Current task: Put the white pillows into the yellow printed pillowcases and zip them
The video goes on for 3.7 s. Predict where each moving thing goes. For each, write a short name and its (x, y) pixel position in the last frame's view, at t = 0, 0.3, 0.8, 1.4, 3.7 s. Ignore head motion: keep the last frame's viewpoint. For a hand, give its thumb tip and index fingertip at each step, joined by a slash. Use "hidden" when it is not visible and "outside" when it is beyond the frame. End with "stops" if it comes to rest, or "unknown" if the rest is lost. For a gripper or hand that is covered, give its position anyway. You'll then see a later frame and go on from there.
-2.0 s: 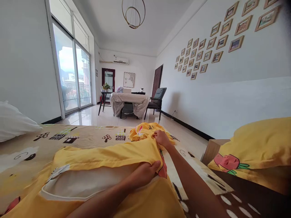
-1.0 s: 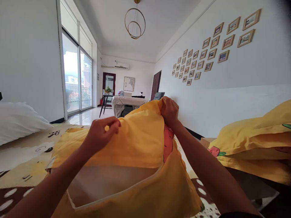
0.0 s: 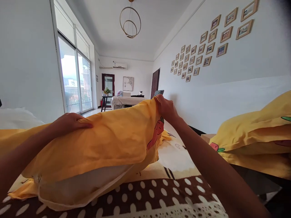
yellow printed pillowcase: (95, 145) (100, 145) (103, 155) (107, 159) (99, 146)
white pillow: (84, 185) (88, 182) (85, 202) (87, 206) (92, 176)
left hand: (94, 122)/(81, 131) (103, 111)/(104, 107) (126, 107)/(116, 114) (127, 109)/(119, 117) (111, 108)/(107, 111)
right hand: (156, 98)/(156, 101) (153, 95)/(151, 100) (153, 98)/(152, 100) (156, 105)/(157, 113) (149, 165)/(142, 160)

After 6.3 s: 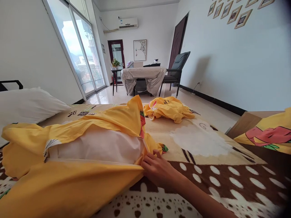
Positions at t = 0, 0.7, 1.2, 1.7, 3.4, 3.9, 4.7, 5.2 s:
yellow printed pillowcase: (73, 173) (75, 168) (79, 149) (79, 138) (93, 137) (93, 139) (96, 137) (94, 136)
white pillow: (95, 147) (94, 147) (98, 148) (102, 150) hidden (102, 159) (102, 157) (101, 156)
right hand: (145, 170)/(146, 170) (152, 167)/(149, 166) (157, 171)/(157, 174) (162, 171)/(162, 174) (158, 144)/(158, 146) (157, 146)/(156, 146) (161, 151)/(160, 151) (161, 150)/(158, 148)

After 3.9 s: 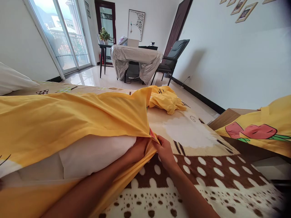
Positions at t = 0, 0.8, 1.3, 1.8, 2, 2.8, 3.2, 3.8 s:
left hand: (150, 150)/(155, 135) (146, 143)/(151, 138) (141, 151)/(152, 142) (145, 148)/(153, 143) (145, 146)/(153, 147) (149, 148)/(156, 149) (147, 145)/(148, 151) unknown
right hand: (152, 140)/(149, 139) (154, 144)/(154, 144) (155, 143)/(151, 140) stops

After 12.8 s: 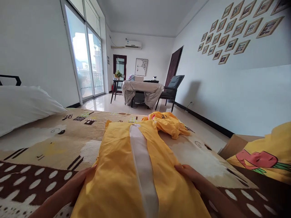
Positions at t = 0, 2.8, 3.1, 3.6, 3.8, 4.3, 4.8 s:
yellow printed pillowcase: (130, 173) (134, 162) (145, 162) (145, 156) (140, 158) (133, 162) (131, 161)
white pillow: (143, 170) (136, 139) (148, 143) hidden hidden hidden hidden
left hand: (100, 166)/(103, 171) (103, 155)/(110, 153) (126, 146)/(130, 146) (114, 121)/(110, 116) (108, 117)/(106, 110) (105, 139)/(107, 142) unknown
right hand: (174, 165)/(173, 172) (152, 142)/(148, 139) unknown

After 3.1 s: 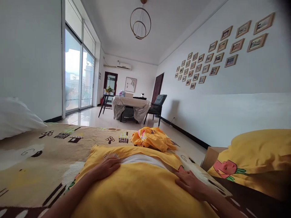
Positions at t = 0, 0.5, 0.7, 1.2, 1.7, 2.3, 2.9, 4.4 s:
yellow printed pillowcase: (139, 182) (140, 173) (135, 176) (126, 183) (123, 183) (108, 184) (106, 187) (104, 190)
left hand: (121, 164)/(123, 164) (110, 138)/(106, 134) (105, 134)/(103, 127) (97, 158)/(98, 162) unknown

